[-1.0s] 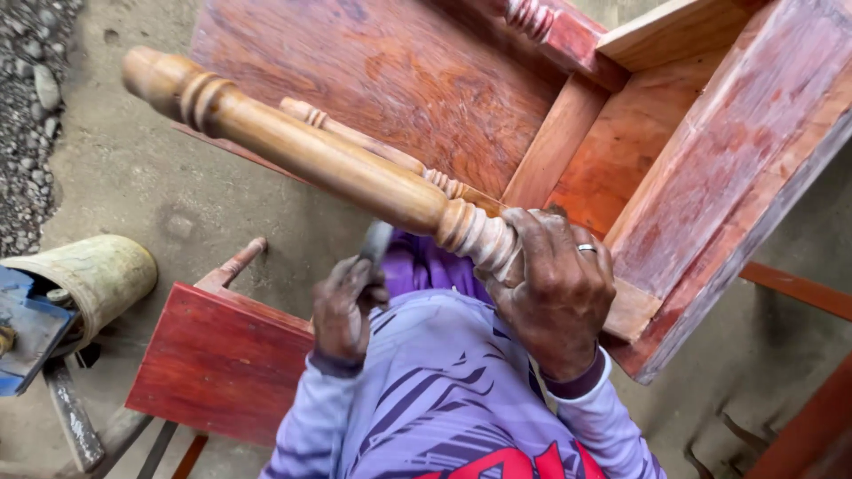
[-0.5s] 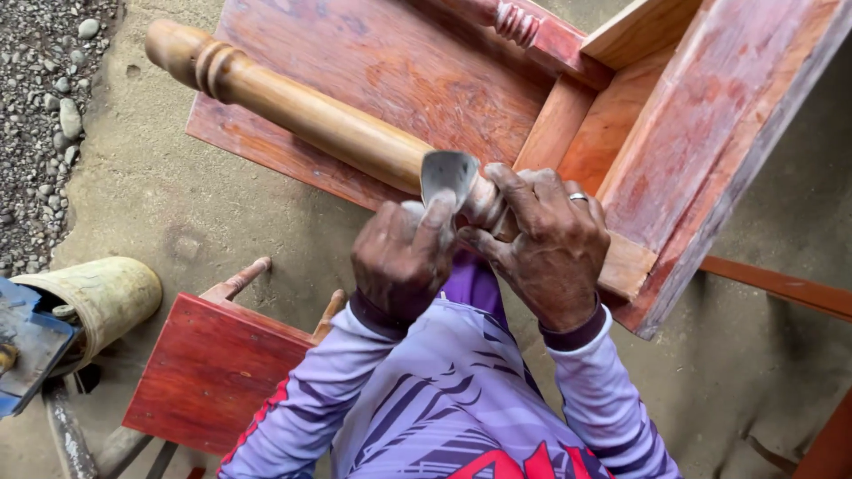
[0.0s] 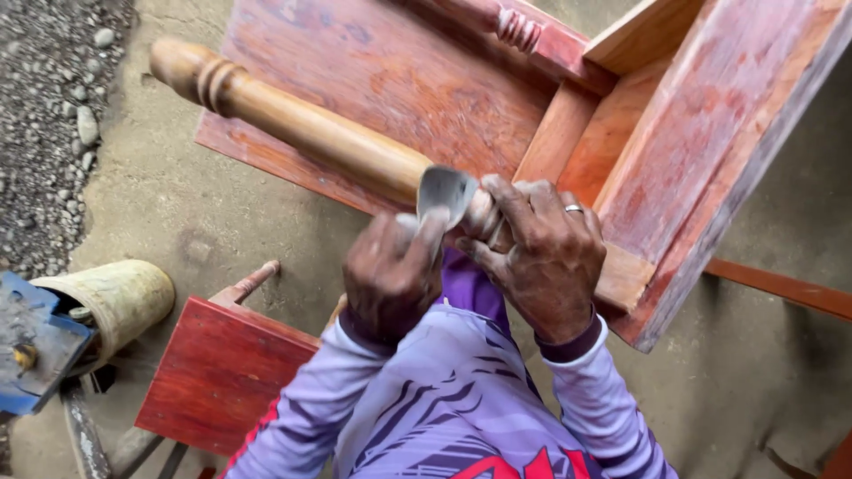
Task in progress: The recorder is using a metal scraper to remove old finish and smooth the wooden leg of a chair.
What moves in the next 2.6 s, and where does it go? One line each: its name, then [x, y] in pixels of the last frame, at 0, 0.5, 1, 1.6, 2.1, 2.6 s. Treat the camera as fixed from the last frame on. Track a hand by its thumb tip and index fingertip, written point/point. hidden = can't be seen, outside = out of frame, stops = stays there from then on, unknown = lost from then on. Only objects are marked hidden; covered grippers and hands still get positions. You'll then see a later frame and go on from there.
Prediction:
small gray scraper: [445, 197] [449, 172] [455, 171] [474, 141] [480, 133] [467, 149]
left hand: [432, 233]/[441, 202] [446, 204]/[429, 186] [447, 203]/[437, 193] [456, 205]/[447, 189] [463, 184]/[452, 180] [467, 180]/[445, 176]
right hand: [454, 242]/[490, 175] [457, 239]/[497, 175] [468, 239]/[500, 175] [466, 235]/[500, 165] [472, 228]/[501, 165] [467, 225]/[499, 167]

